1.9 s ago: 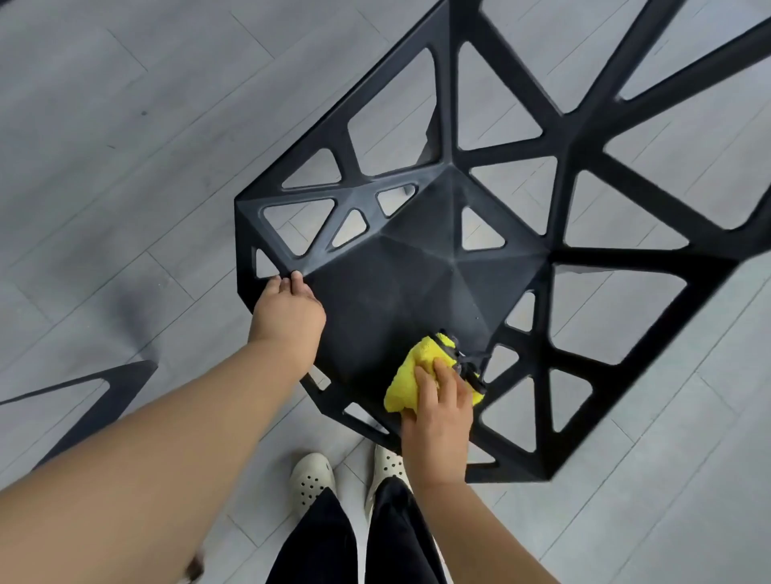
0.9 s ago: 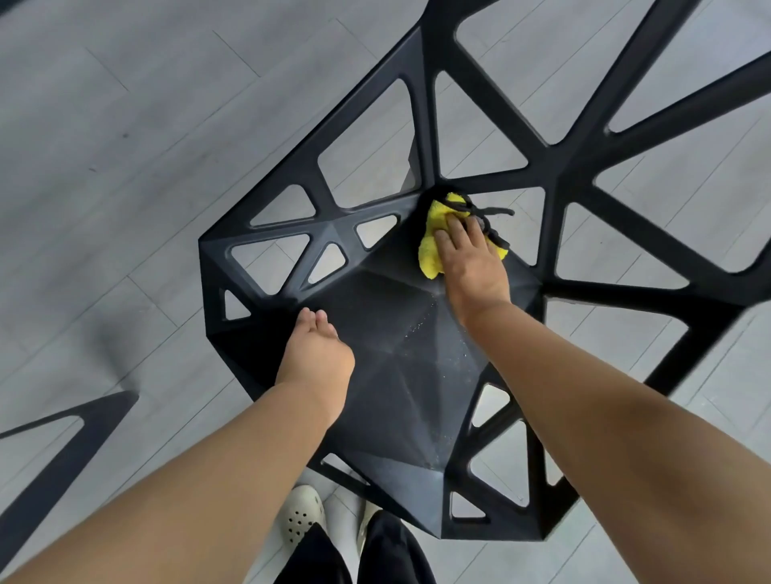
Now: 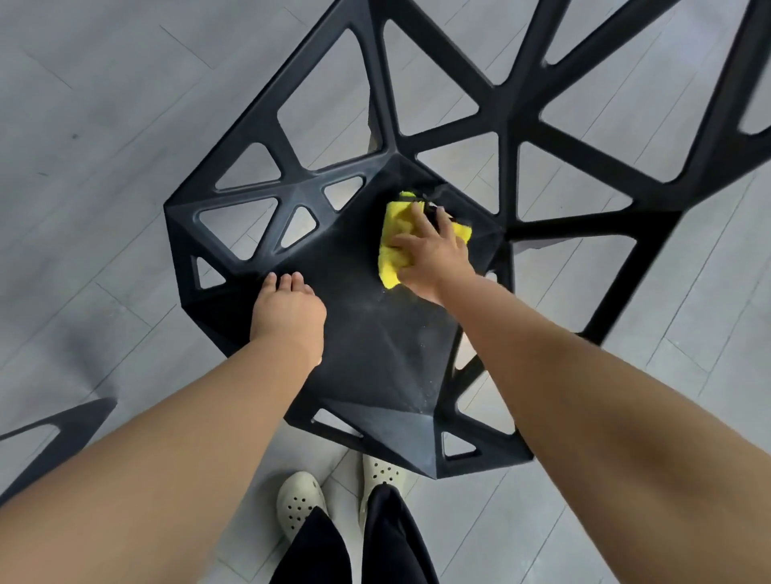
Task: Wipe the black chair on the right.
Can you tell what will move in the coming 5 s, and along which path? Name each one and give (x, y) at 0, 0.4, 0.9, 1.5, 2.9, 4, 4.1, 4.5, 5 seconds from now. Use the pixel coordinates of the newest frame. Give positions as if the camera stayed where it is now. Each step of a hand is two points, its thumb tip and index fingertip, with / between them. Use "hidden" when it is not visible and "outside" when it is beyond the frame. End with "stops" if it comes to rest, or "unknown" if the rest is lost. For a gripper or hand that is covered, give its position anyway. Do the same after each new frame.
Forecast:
yellow cloth with black trim: (416, 237) (410, 331) (462, 254) (407, 402) (438, 492) (351, 230) (374, 206) (401, 252) (484, 235)
left hand: (306, 347)/(302, 277) (311, 353)/(303, 281) (309, 352)/(302, 280) (317, 354)/(304, 281) (272, 434)/(285, 396) (257, 324)/(257, 287) (283, 304)/(282, 268) (325, 285)/(323, 252) (338, 293)/(338, 261)
right hand: (406, 270)/(385, 238) (408, 374)/(387, 354) (475, 283)/(457, 251) (411, 458)/(394, 434) (452, 557)/(418, 510) (355, 257)/(337, 223) (391, 234)/(366, 195) (396, 292)/(381, 260) (491, 262)/(474, 231)

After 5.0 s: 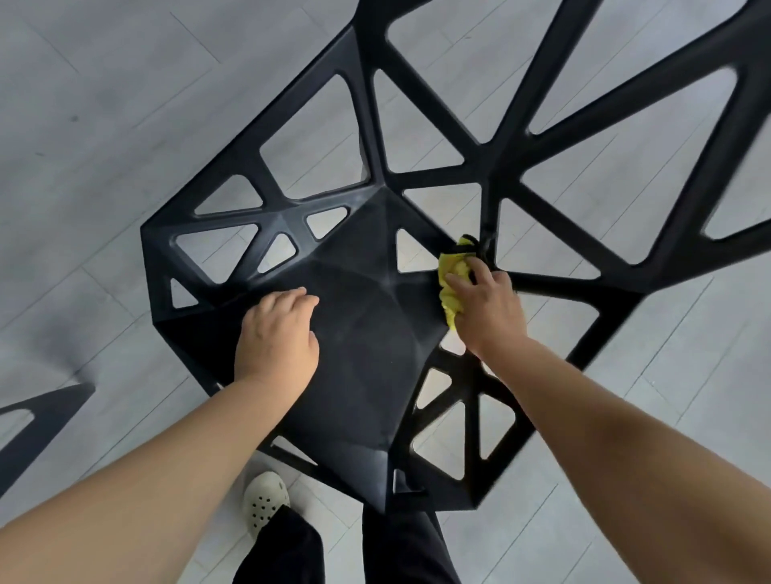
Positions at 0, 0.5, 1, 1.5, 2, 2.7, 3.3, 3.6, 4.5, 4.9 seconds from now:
yellow cloth with black trim: (459, 281) (384, 435) (415, 417) (425, 387) (409, 341) (417, 226) (345, 209) (240, 250) (251, 217) (324, 79)
left hand: (304, 331)/(309, 297) (316, 354)/(325, 317) (325, 386)/(337, 350) (330, 373)/(344, 340) (325, 345)/(334, 304) (301, 311)/(298, 262) (176, 286)/(132, 217) (138, 287)/(119, 220) (127, 258)/(120, 199) (151, 234)/(138, 170)
right hand: (463, 309)/(451, 275) (383, 470)/(367, 438) (421, 454)/(401, 397) (418, 417)/(412, 390) (419, 369)/(389, 348) (421, 241)/(403, 219) (343, 229)/(361, 170) (232, 284)/(260, 218) (304, 251)/(247, 229) (333, 127)/(316, 44)

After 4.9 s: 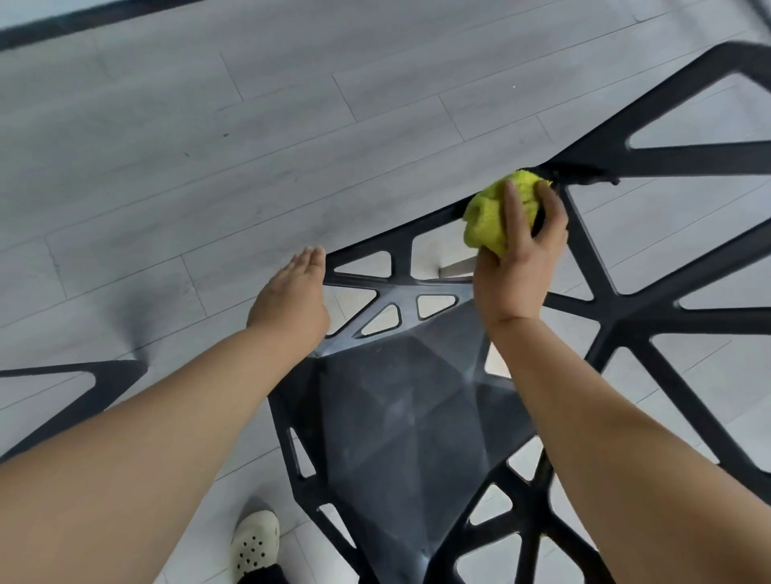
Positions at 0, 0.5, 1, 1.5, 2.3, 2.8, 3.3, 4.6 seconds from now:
yellow cloth with black trim: (504, 211) (403, 272) (509, 259) (490, 303) (604, 115) outside outside (696, 319)
left hand: (304, 289)/(313, 232) (307, 305)/(316, 234) (318, 299)/(316, 237) (434, 259)/(437, 193) (446, 271)/(436, 187) (659, 160)/(718, 24) (741, 140)/outside (695, 166)/outside
right hand: (494, 248)/(509, 184) (394, 309)/(380, 259) (505, 298)/(495, 243) (496, 336)/(485, 292) (617, 163)/(579, 120) outside outside (710, 377)/(703, 316)

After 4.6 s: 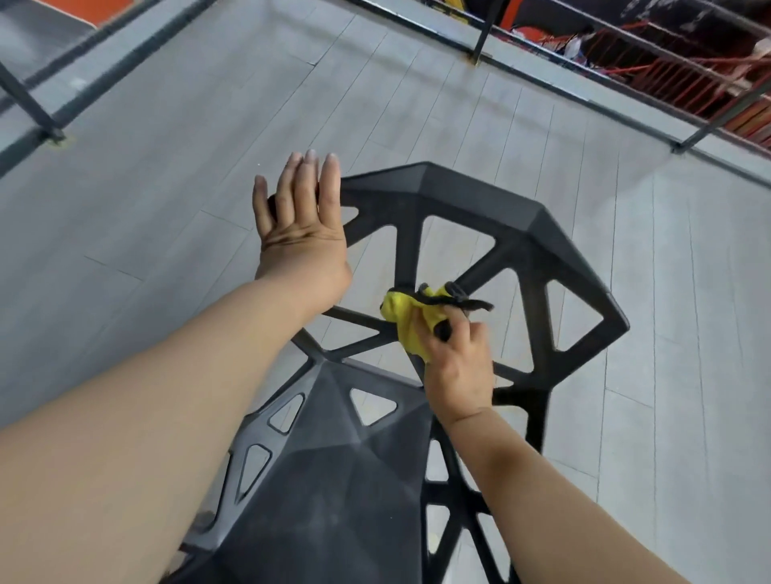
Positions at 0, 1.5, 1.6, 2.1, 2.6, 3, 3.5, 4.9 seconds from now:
yellow cloth with black trim: (420, 317) (416, 380) (412, 365) (540, 325) (538, 356) (514, 402) (439, 422) outside
left hand: (323, 255)/(321, 151) (360, 411)/(360, 350) (372, 415)/(371, 353) (429, 386)/(432, 318) (454, 422)/(455, 357) (408, 443)/(408, 385) (378, 458)/(374, 406) outside/(305, 527)
right hand: (452, 347)/(422, 312) (435, 412)/(414, 379) (447, 401)/(422, 367) (584, 353)/(546, 317) (578, 393)/(533, 362) (505, 448)/(487, 429) (437, 450)/(419, 427) outside

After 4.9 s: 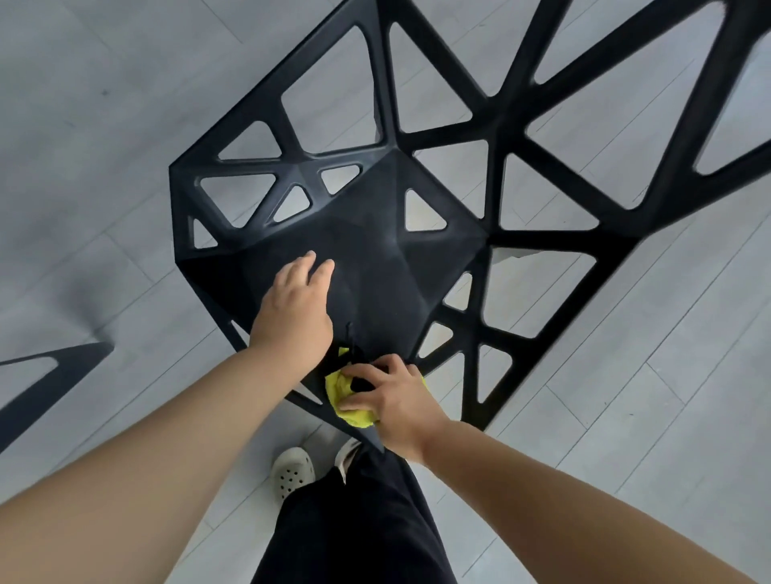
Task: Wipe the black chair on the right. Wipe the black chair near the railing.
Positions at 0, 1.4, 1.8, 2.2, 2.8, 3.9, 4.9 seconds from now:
yellow cloth with black trim: (359, 394) (393, 313) (377, 423) (492, 445) (351, 349) hidden hidden
left hand: (313, 303)/(326, 251) (268, 344)/(284, 291) (302, 387)/(319, 329) (294, 384)/(317, 328) (265, 390)/(287, 341) unknown
right hand: (376, 412)/(336, 401) (399, 345)/(377, 311) (381, 464)/(357, 427) (467, 469)/(459, 428) (362, 387)/(336, 347) unknown

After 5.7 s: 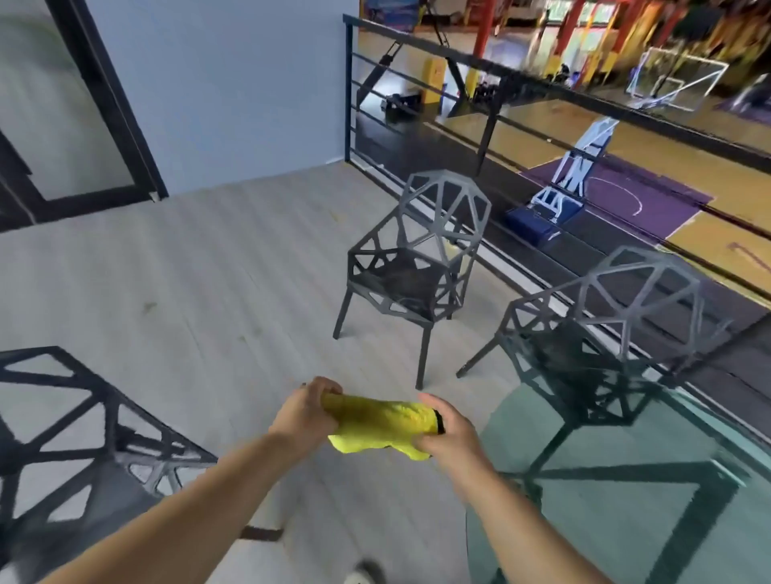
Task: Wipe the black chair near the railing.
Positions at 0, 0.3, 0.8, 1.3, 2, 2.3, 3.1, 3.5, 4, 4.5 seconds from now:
yellow cloth with black trim: (381, 425) (362, 330) (350, 247) (370, 245) (377, 272) (377, 280) (402, 257) (406, 260) (375, 277) (402, 289)
left hand: (326, 419)/(343, 389) (315, 306)/(328, 297) (323, 232)/(330, 230) (347, 232)/(354, 233) (355, 241)/(356, 235) (365, 241)/(369, 224) (373, 241)/(384, 236) (374, 242)/(382, 242) (370, 249)/(379, 246) (374, 271)/(385, 261)
right hand: (411, 446)/(413, 398) (400, 321)/(396, 314) (375, 253)/(374, 247) (390, 249)/(387, 248) (370, 282)/(369, 270) (362, 280)/(362, 275) (388, 259)/(394, 248) (394, 262)/(401, 252) (359, 278)/(365, 270) (388, 292)/(390, 285)

